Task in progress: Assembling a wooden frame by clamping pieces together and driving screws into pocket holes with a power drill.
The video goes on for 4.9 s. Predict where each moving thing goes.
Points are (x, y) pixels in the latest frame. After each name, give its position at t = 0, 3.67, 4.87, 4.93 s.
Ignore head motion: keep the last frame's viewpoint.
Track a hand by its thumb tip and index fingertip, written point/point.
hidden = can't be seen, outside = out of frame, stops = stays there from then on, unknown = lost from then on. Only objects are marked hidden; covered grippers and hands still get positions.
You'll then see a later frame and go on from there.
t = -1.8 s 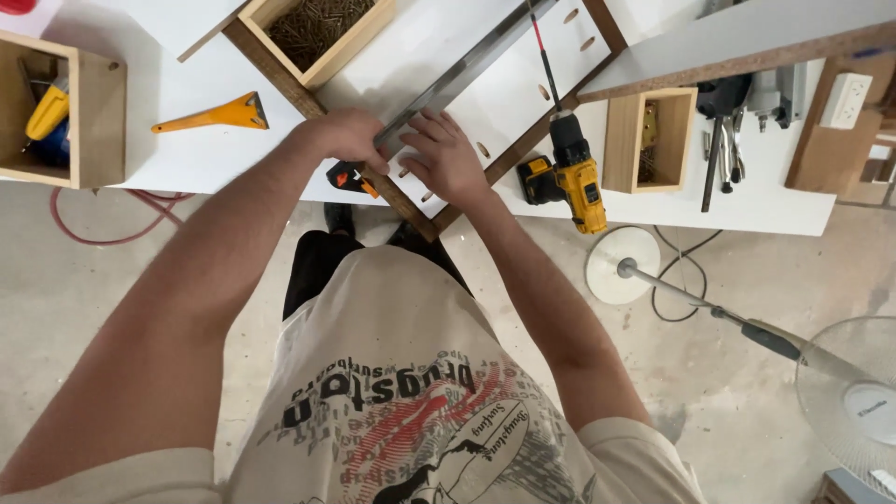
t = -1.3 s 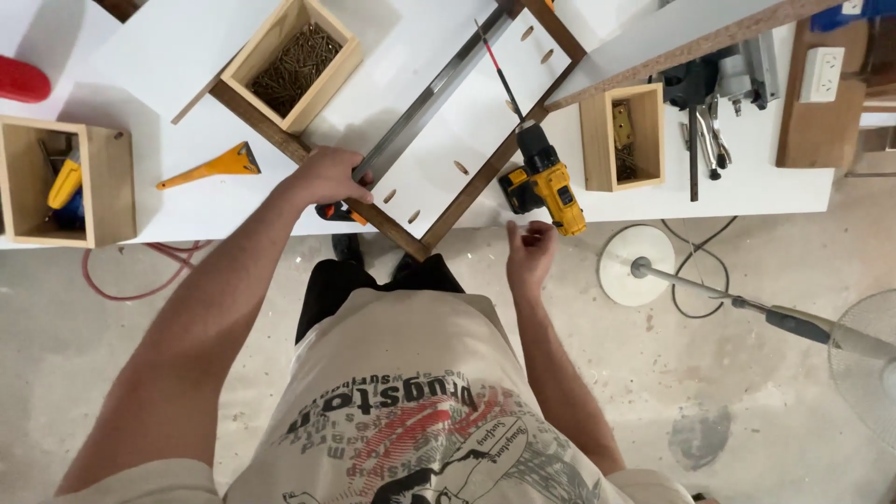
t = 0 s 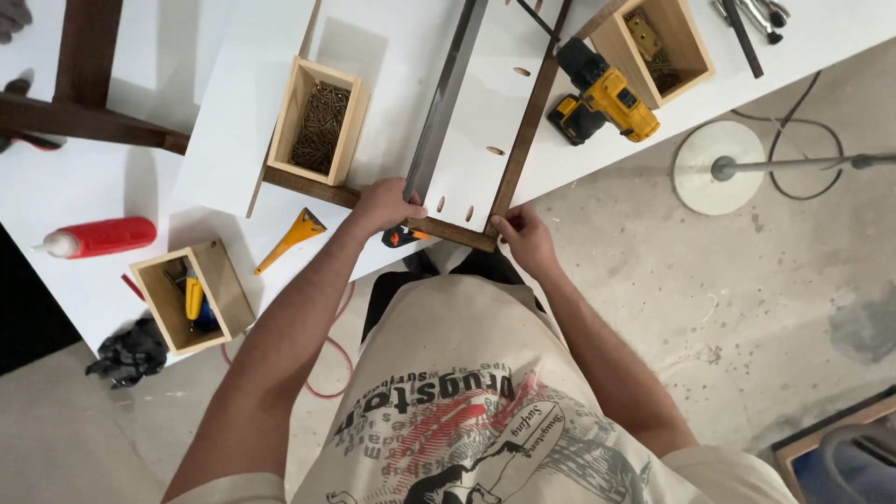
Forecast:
long bar clamp with orange and black jaws: (448, 84) (740, 271) outside outside
left hand: (426, 215)/(417, 209) (500, 280)/(497, 263) (654, 171)/(644, 144) (607, 191)/(595, 171)

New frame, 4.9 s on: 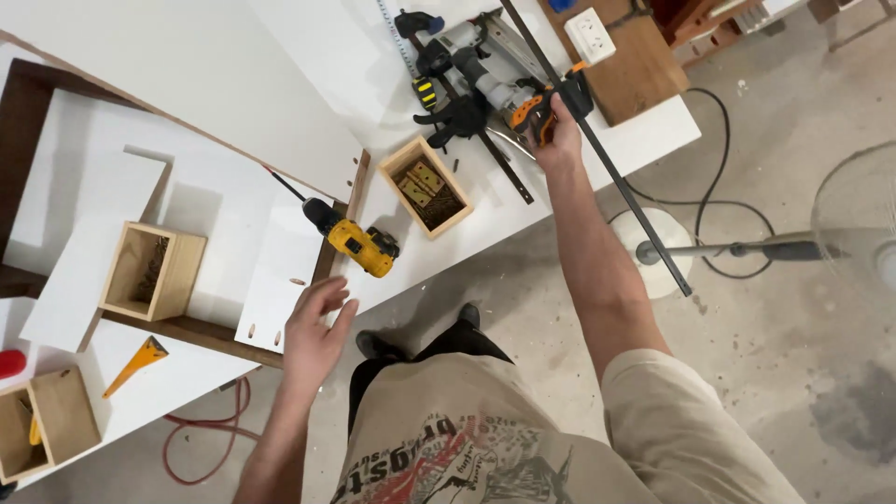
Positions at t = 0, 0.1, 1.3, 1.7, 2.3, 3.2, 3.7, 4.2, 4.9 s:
long bar clamp with orange and black jaws: (577, 119) (570, 111) (471, 292) stops
short black bar clamp with blue pads: (465, 118) (465, 118) (467, 113) (444, 100) (552, 116) (301, 420) (270, 447) (320, 393) (338, 381)
left hand: (352, 303)/(345, 281) (334, 319)/(328, 301) (311, 334)/(295, 325) (316, 334)/(297, 327) (313, 340)/(298, 328) (188, 391)/(191, 380) (190, 363)/(194, 368) (210, 319)/(215, 324) (230, 315)/(238, 305)
right hand: (555, 95)/(546, 101) (552, 92)/(543, 99) (493, 178)/(511, 181) (485, 160)/(490, 176) (522, 210)/(528, 226) (367, 412)/(364, 406) (298, 464)/(271, 424) (352, 389)/(322, 384) (346, 385)/(329, 389)

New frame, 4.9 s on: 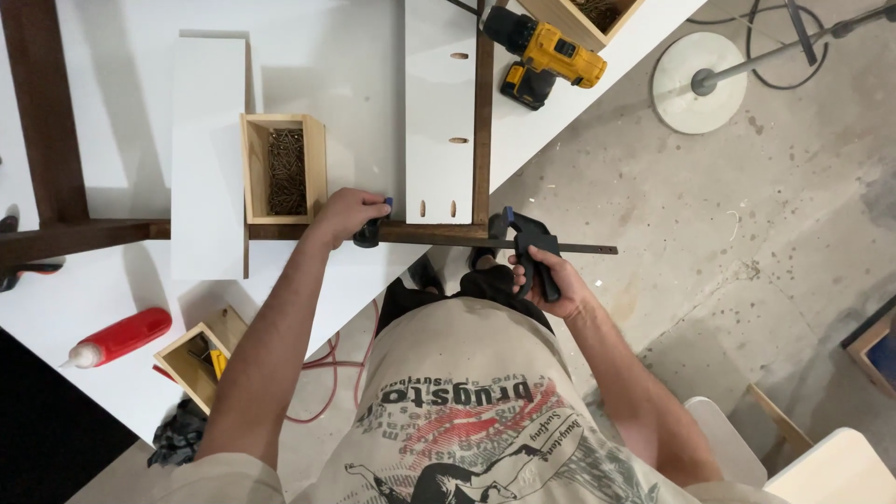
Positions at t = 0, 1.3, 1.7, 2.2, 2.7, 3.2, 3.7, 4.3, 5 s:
left hand: (390, 208)/(384, 202) (393, 211)/(388, 206) (400, 213)/(395, 207) (400, 214)/(396, 208) (402, 213)/(398, 206) (405, 217)/(402, 207) (407, 216)/(402, 207) (407, 214)/(403, 206) (408, 208)/(401, 206)
right hand: (532, 248)/(510, 259) (524, 241)/(503, 253) (524, 241)/(509, 255) (520, 241)/(511, 259) (512, 240)/(501, 258) (513, 243)/(494, 259) (510, 242)/(505, 262) (519, 241)/(495, 261) (517, 245)/(498, 263)

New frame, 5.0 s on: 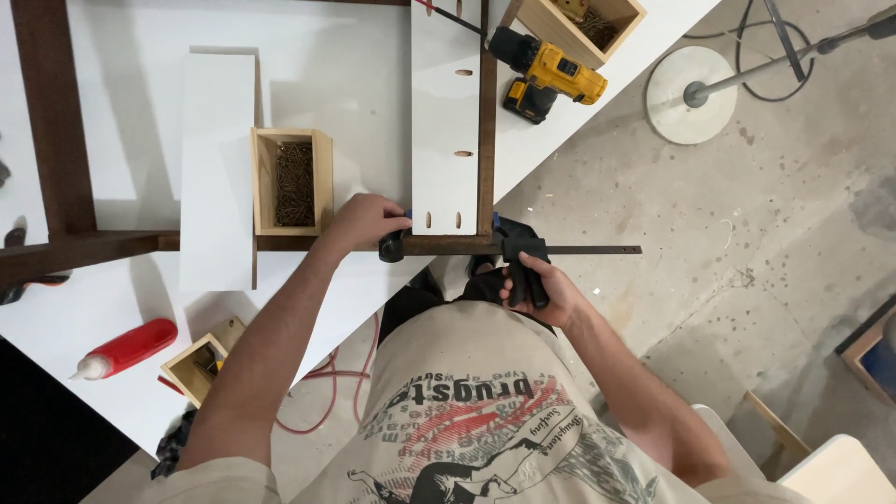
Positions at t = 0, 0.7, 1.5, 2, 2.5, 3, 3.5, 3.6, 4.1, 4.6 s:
left hand: (414, 217)/(407, 216) (477, 184)/(496, 146) (475, 182)/(496, 148) (474, 183)/(495, 148) (473, 184)/(494, 150) (453, 142)/(452, 114) (452, 141)/(452, 114) stops
right hand: (521, 253)/(502, 271) (527, 253)/(506, 271) (529, 258)/(505, 274) (520, 258)/(512, 277) (434, 301)/(434, 264) (423, 267)/(415, 239) (425, 269)/(416, 237) (423, 270)/(417, 238) (427, 269)/(418, 238) (564, 269)/(537, 292)

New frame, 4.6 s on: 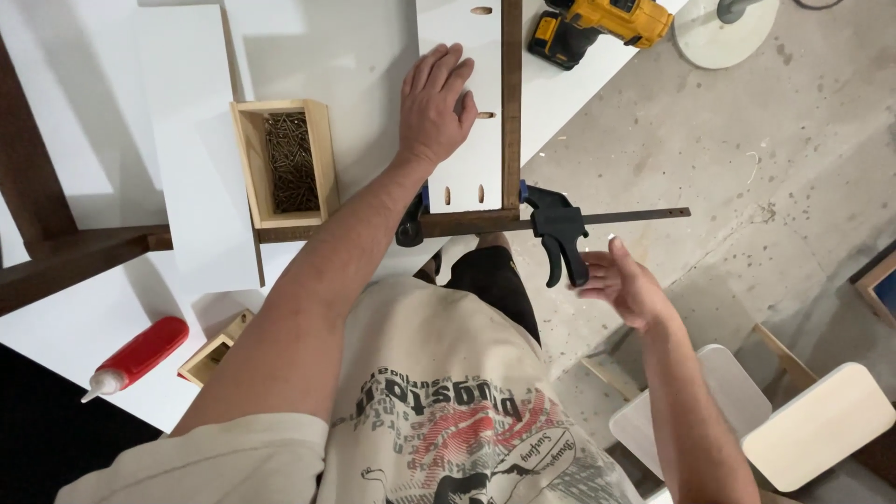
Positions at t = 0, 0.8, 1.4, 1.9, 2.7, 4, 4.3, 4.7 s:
yellow and black cordless drill: (610, 17) (610, 17) (610, 17) (610, 17) (595, 4) outside outside outside
left hand: (467, 91)/(471, 62) (468, 91)/(472, 62) (464, 89)/(469, 61) (466, 90)/(472, 61) (464, 89)/(469, 65) (453, 103)/(417, 62) (440, 211)/(434, 183) (439, 210)/(427, 198)
right hand: (607, 244)/(572, 266) (574, 253)/(527, 258) (448, 248)/(434, 213) (457, 284)/(455, 247) (564, 28)/(570, 4) (554, 38)/(565, 31) (538, 33)/(550, 29) (506, 37)/(507, 39)

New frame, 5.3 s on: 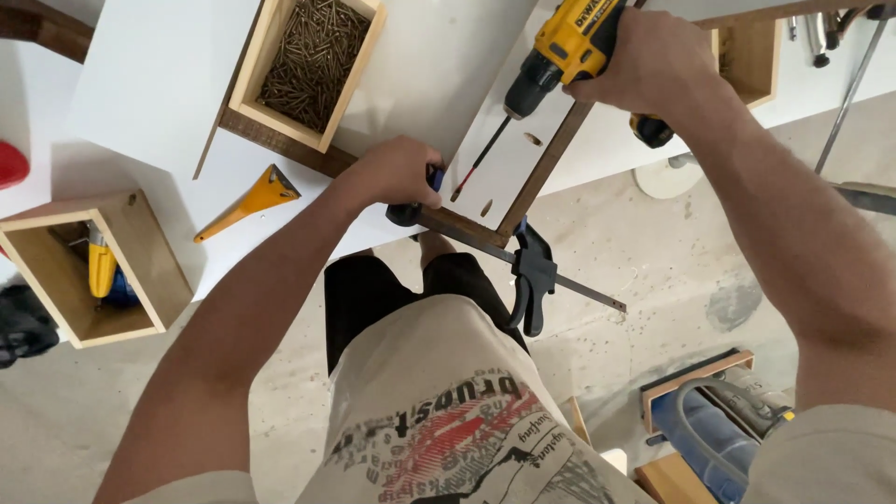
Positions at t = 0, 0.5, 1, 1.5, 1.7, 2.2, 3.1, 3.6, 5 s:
yellow and black cordless drill: (574, 38) (575, 46) (571, 51) (570, 49) (569, 52) (564, 57) (561, 61) stops
right hand: (572, 92)/(609, 55) (580, 89)/(615, 56) (576, 90)/(603, 54) (579, 92)/(602, 63) (576, 92)/(600, 62) (570, 97)/(595, 67) (570, 104)/(592, 77) (568, 104)/(591, 77) (552, 118)/(582, 75)

